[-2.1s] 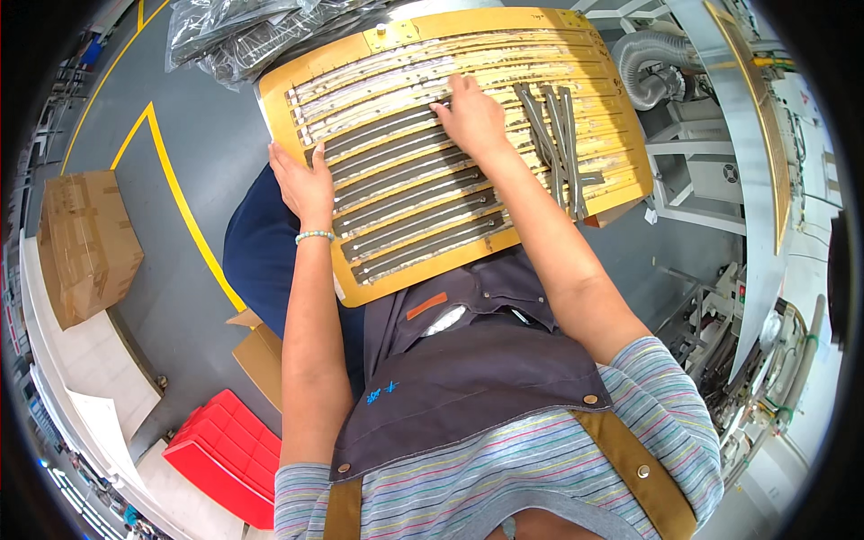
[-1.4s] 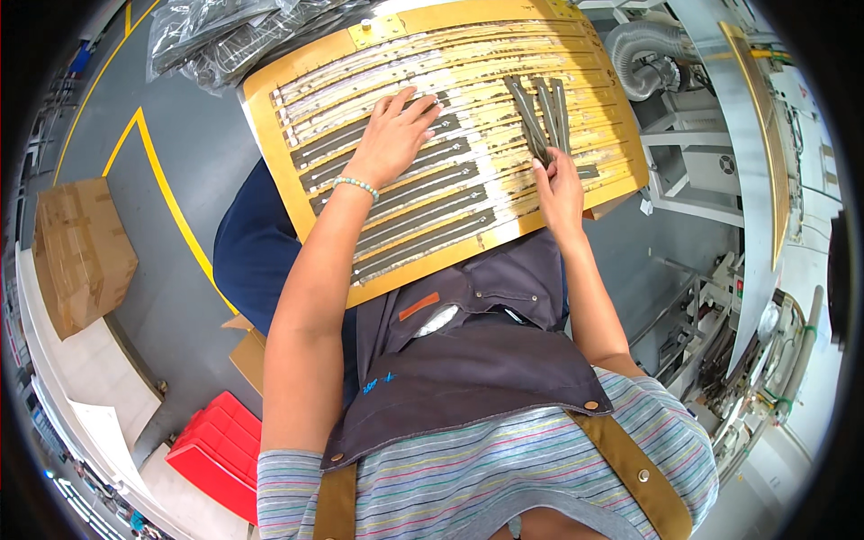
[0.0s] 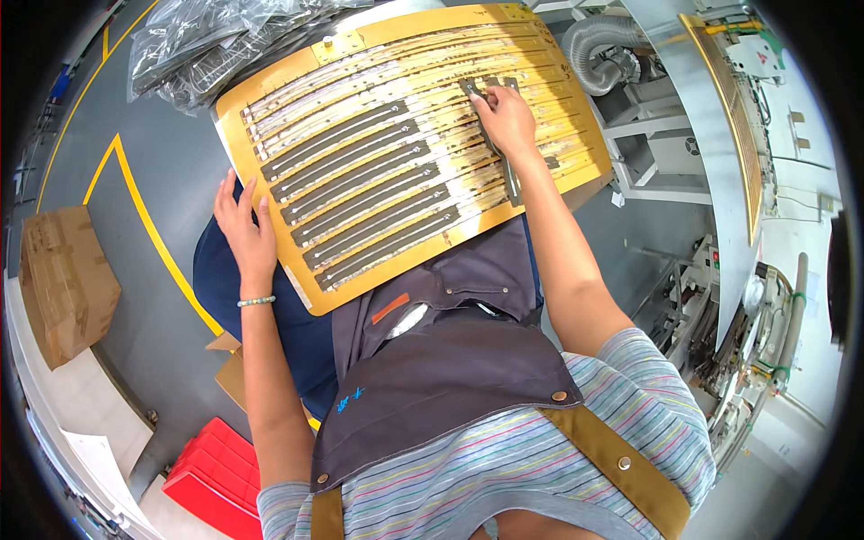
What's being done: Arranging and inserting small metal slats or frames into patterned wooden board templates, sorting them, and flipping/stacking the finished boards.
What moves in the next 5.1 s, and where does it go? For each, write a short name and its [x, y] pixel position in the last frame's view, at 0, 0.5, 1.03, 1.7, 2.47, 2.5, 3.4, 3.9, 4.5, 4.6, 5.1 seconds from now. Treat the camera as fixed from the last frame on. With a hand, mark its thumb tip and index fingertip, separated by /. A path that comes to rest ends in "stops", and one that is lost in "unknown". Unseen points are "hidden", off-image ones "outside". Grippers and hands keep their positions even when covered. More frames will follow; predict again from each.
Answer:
dark grey zipper-like strip: [491, 128] [421, 154] [379, 225] [325, 119] stops
dark grey zipper-like strip: [449, 96] [449, 96] [449, 96] [449, 96] [449, 96] [449, 96] [449, 96] [449, 96] [449, 96] [449, 96] [474, 115]
left hand: [263, 199]/[255, 178] [416, 195]/[401, 157] [351, 245]/[352, 246] [266, 150]/[262, 154] [266, 146]/[228, 148] [269, 146]/[226, 148] [269, 145]/[232, 143] [271, 144]/[233, 143] [380, 117]/[391, 96] [386, 115]/[397, 94] [330, 144]/[338, 116]
right hand: [478, 99]/[487, 95] [421, 150]/[424, 137] [410, 209]/[413, 208] [379, 91]/[386, 94] [372, 93]/[382, 94] [371, 93]/[382, 94] [375, 94]/[383, 90] [374, 97]/[383, 85] [495, 142]/[509, 126] [504, 159]/[515, 144] [498, 137]/[504, 129]

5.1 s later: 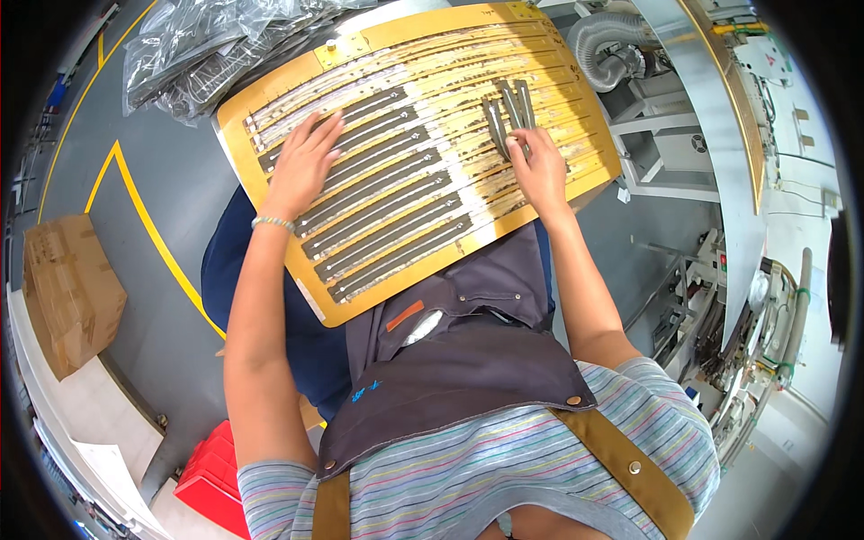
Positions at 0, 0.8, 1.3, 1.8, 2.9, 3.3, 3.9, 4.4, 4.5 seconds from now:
dark grey zipper-like strip: [498, 138] [381, 245] [359, 230] [323, 134] [318, 102] [317, 105] [321, 104] stops
left hand: [337, 152]/[344, 123] [378, 199]/[409, 191] [366, 215]/[365, 214] [275, 168]/[275, 170] [269, 134]/[220, 140] [266, 133]/[223, 139] unknown
right hand: [510, 143]/[516, 135] [408, 204]/[399, 193] [394, 200]/[400, 204] [393, 114]/[401, 117] [373, 78]/[381, 78] [374, 81]/[386, 77] [376, 80]/[385, 75] [387, 66]/[414, 51] [419, 59]/[433, 52]

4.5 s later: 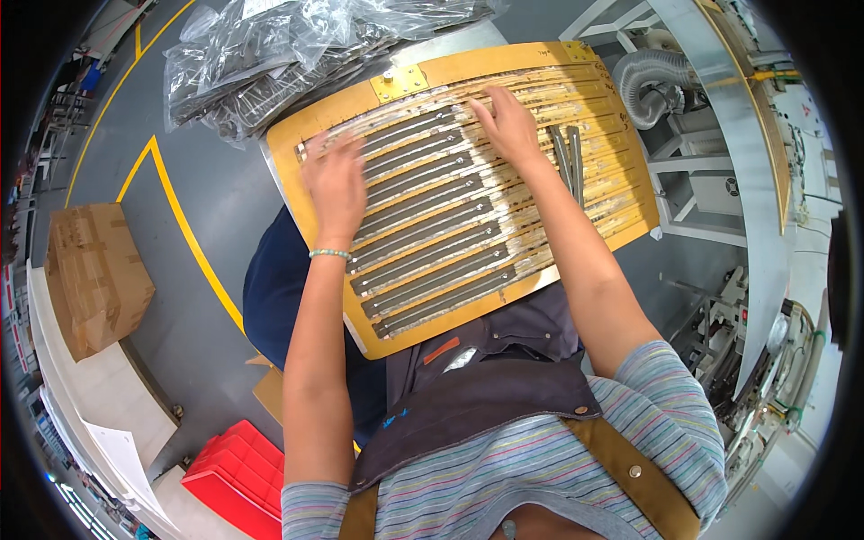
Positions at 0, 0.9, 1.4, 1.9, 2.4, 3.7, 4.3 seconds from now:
dark grey zipper-like strip: [563, 163] [563, 163] [563, 163] [563, 187] [565, 181] [386, 149] [367, 122]
left hand: [363, 161]/[353, 138] [450, 142]/[456, 119] [314, 196]/[321, 172] [444, 279]/[470, 242] [526, 330]/[532, 293] [318, 171]/[317, 171] [302, 148]/[295, 151]
right hand: [472, 102]/[485, 93] [488, 111]/[492, 111] [492, 111]/[495, 109] [562, 150]/[567, 154] [548, 151]/[547, 155] [450, 127]/[454, 130] [419, 99]/[429, 99]

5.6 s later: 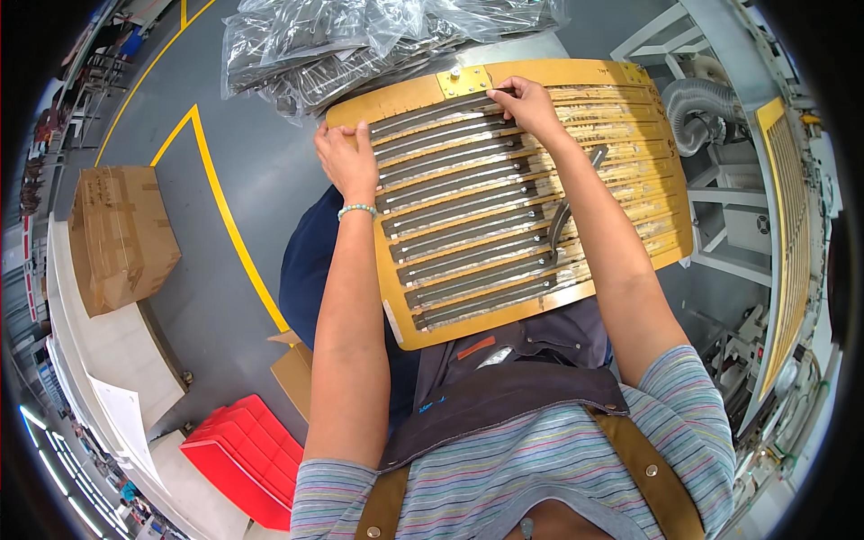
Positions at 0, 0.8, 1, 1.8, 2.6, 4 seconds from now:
dark grey zipper-like strip: [428, 112] [424, 113] [428, 112] [428, 113] [429, 114] [412, 122]
left hand: [364, 128]/[350, 133] [359, 125]/[347, 135] [366, 125]/[352, 136] [370, 127]/[356, 139] [369, 126]/[354, 140] [487, 129]/[493, 107]
right hand: [487, 93]/[495, 96] [481, 93]/[487, 94] [480, 94]/[488, 96] [479, 95]/[487, 97] [482, 97]/[490, 94] [536, 100]/[543, 96]

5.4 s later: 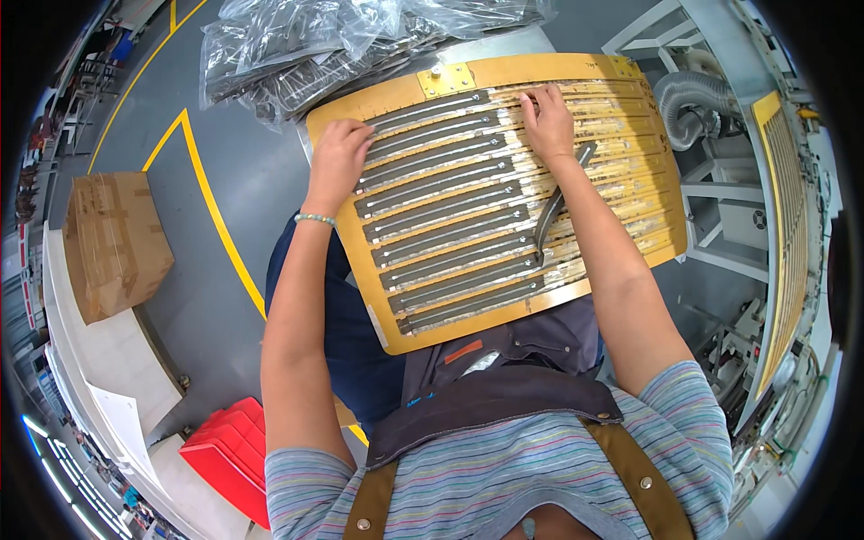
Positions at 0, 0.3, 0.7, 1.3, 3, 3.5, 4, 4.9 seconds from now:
left hand: [368, 139]/[371, 132] [365, 141]/[381, 132] [368, 143]/[375, 134] [343, 156]/[350, 140] [359, 235]/[356, 230] [354, 239]/[354, 236] [354, 237]/[353, 234] [389, 242]/[354, 233]
right hand: [522, 97]/[527, 96] [524, 97]/[527, 98] [523, 98]/[526, 97] [522, 97]/[526, 96] outside [459, 264]/[445, 235] [468, 235]/[460, 209] [423, 221]/[413, 192]

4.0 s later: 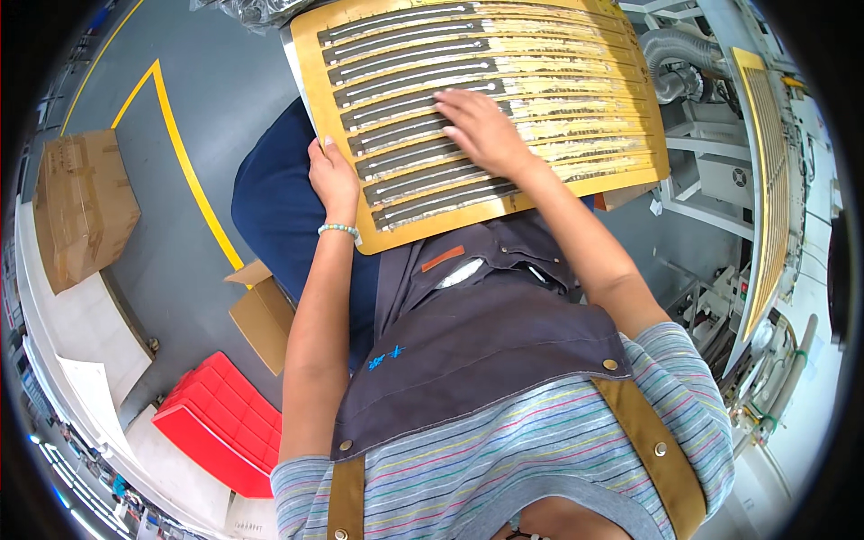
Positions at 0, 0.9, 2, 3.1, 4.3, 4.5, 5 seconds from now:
left hand: [327, 137]/[326, 139] [364, 141]/[328, 136] [362, 142]/[325, 136] [312, 148]/[297, 148] [345, 235]/[337, 222] [349, 234]/[340, 222] [364, 238]/[359, 224]
right hand: [448, 129]/[440, 103] [401, 116]/[392, 88] [434, 63]/[430, 44] [473, 173]/[460, 147] [412, 216]/[392, 188] [478, 218]/[460, 196] [409, 245]/[386, 222]

